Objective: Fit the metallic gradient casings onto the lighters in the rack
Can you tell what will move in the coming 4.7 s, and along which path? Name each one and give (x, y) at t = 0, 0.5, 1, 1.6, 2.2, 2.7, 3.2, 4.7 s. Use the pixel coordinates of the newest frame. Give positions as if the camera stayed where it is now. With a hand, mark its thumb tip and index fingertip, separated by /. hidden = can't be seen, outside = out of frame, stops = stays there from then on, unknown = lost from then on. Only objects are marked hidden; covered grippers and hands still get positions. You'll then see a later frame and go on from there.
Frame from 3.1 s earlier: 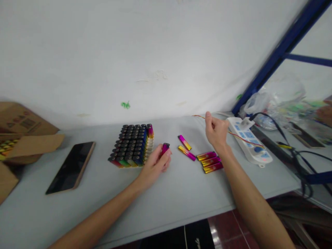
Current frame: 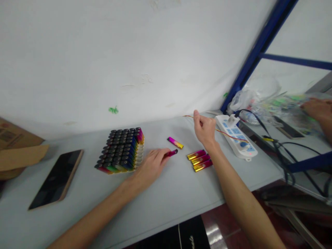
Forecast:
pink-gold gradient lighter: (171, 154) (156, 151) (150, 157) (150, 157) (149, 158) (145, 145) (138, 140) (139, 141)
pink-gold gradient lighter: (175, 142) (175, 142) (175, 142) (175, 142) (175, 142) (175, 142) (175, 142) (165, 146)
left hand: (170, 158)/(171, 155) (164, 153)/(160, 151) (154, 146)/(153, 162) (154, 149)/(152, 163) (153, 150)/(151, 163) (150, 138)/(152, 142) (137, 140)/(141, 140) (170, 147)/(171, 144)
right hand: (193, 111)/(200, 127) (189, 115)/(198, 130) (188, 115)/(197, 130) (188, 115)/(196, 130) (188, 115)/(196, 130) (188, 114)/(196, 130) (189, 114)/(196, 129) (193, 111)/(199, 127)

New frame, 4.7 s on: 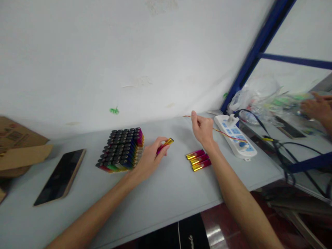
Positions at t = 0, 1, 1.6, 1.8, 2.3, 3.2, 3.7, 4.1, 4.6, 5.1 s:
pink-gold gradient lighter: (165, 145) (154, 153) (151, 154) (151, 153) (140, 143) stops
pink-gold gradient lighter: hidden hidden hidden hidden hidden hidden (205, 126) (205, 126) (204, 127) (166, 147)
pink-gold gradient lighter: (195, 154) (195, 154) (195, 154) (195, 154) (195, 154) (195, 154) hidden hidden hidden (169, 153)
pink-gold gradient lighter: (199, 160) (199, 160) (199, 160) (199, 160) (199, 160) (199, 160) (204, 157) (195, 157) (184, 158) (172, 159)
pink-gold gradient lighter: (202, 165) (202, 165) (202, 165) (202, 165) (202, 165) (202, 165) (208, 164) (195, 151) (207, 137) (176, 163)
thin red and yellow wire: (216, 130) (210, 130) (210, 130) (211, 130) (213, 129) (219, 131) (228, 135) (216, 128) (231, 136) (228, 136)
left hand: (169, 147)/(170, 144) (159, 145)/(160, 155) (154, 145)/(153, 159) (154, 142)/(156, 155) (145, 141)/(143, 141) (148, 144)/(151, 137) (210, 167)/(210, 153) (195, 153)/(200, 145) (210, 139)/(212, 132) (181, 164)/(180, 147)
right hand: (192, 111)/(198, 127) (186, 115)/(195, 130) (185, 115)/(195, 130) (185, 115)/(194, 130) (187, 113)/(195, 129) (195, 109)/(200, 126) (212, 105)/(213, 122) (226, 102)/(222, 120) (218, 105)/(216, 121) (211, 104)/(213, 123)

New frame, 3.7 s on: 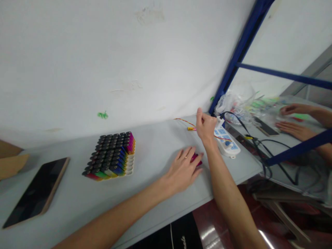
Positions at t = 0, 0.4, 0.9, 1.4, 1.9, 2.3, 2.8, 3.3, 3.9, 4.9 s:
pink-gold gradient lighter: (193, 129) (193, 129) (193, 129) (157, 150) (158, 152) (153, 150) (136, 157) (133, 159) (125, 147) (129, 151)
pink-gold gradient lighter: hidden hidden hidden (161, 156) (152, 161) stops
pink-gold gradient lighter: (194, 158) (186, 159) (176, 160) (164, 162) (152, 168) stops
pink-gold gradient lighter: (198, 164) (186, 153) (197, 139) (168, 165) (163, 170) stops
thin red and yellow wire: (215, 136) (204, 130) (218, 137) (215, 137) (210, 135) (208, 135) (204, 134) (202, 134) (203, 133) (204, 134)
left hand: (200, 167)/(200, 154) (186, 154)/(190, 147) (200, 140)/(201, 134) (173, 166)/(172, 149) (159, 155)/(163, 148) (156, 151)/(160, 150) (140, 146)/(147, 160) (140, 147)/(140, 163) (134, 146)/(135, 147) (128, 153)/(132, 151)
right hand: (199, 109)/(201, 124) (211, 106)/(209, 122) (205, 109)/(204, 123) (198, 108)/(201, 125) (193, 110)/(197, 126) (190, 111)/(196, 127) (184, 115)/(191, 130) stops

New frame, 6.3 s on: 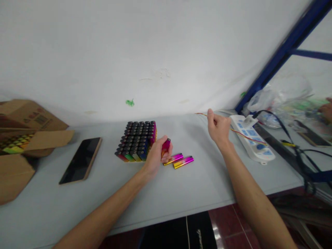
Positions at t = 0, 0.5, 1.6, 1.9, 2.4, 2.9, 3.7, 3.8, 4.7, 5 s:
pink-gold gradient lighter: (165, 146) (163, 147) (151, 146) (152, 145) (152, 143) hidden hidden hidden hidden hidden
pink-gold gradient lighter: (174, 159) (174, 159) (174, 159) (174, 159) (175, 153) (164, 151) (163, 148) (161, 142) (151, 149) (151, 148)
thin red and yellow wire: (232, 130) (229, 128) (230, 128) (230, 128) (229, 127) stops
left hand: (170, 136)/(169, 151) (167, 137)/(166, 152) (151, 146)/(154, 146) (160, 147)/(163, 142) (177, 154)/(177, 154) (167, 140)/(167, 156) (169, 138)/(169, 143) (168, 137)/(167, 139) (153, 148)/(155, 149) (162, 150)/(166, 146)
right hand: (209, 109)/(215, 126) (205, 111)/(211, 127) (205, 111)/(210, 127) (206, 110)/(210, 127) (204, 112)/(209, 127) (201, 114)/(208, 129) (199, 115)/(206, 130) (200, 114)/(206, 129) stops

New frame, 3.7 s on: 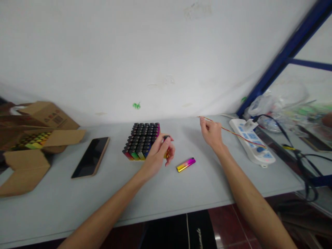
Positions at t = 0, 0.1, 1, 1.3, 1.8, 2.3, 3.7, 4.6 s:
pink-gold gradient lighter: (167, 147) (165, 141) (155, 148) (155, 147) (156, 146) (156, 146) hidden hidden
pink-gold gradient lighter: (186, 165) (186, 165) (186, 165) (186, 165) (189, 164) (173, 153) (153, 149) (155, 151)
left hand: (173, 137)/(172, 143) (171, 137)/(171, 139) (157, 147)/(159, 148) (165, 149)/(169, 145) (192, 165)/(188, 165) (177, 141)/(177, 157) (160, 150)/(159, 148) (154, 151)/(157, 143)

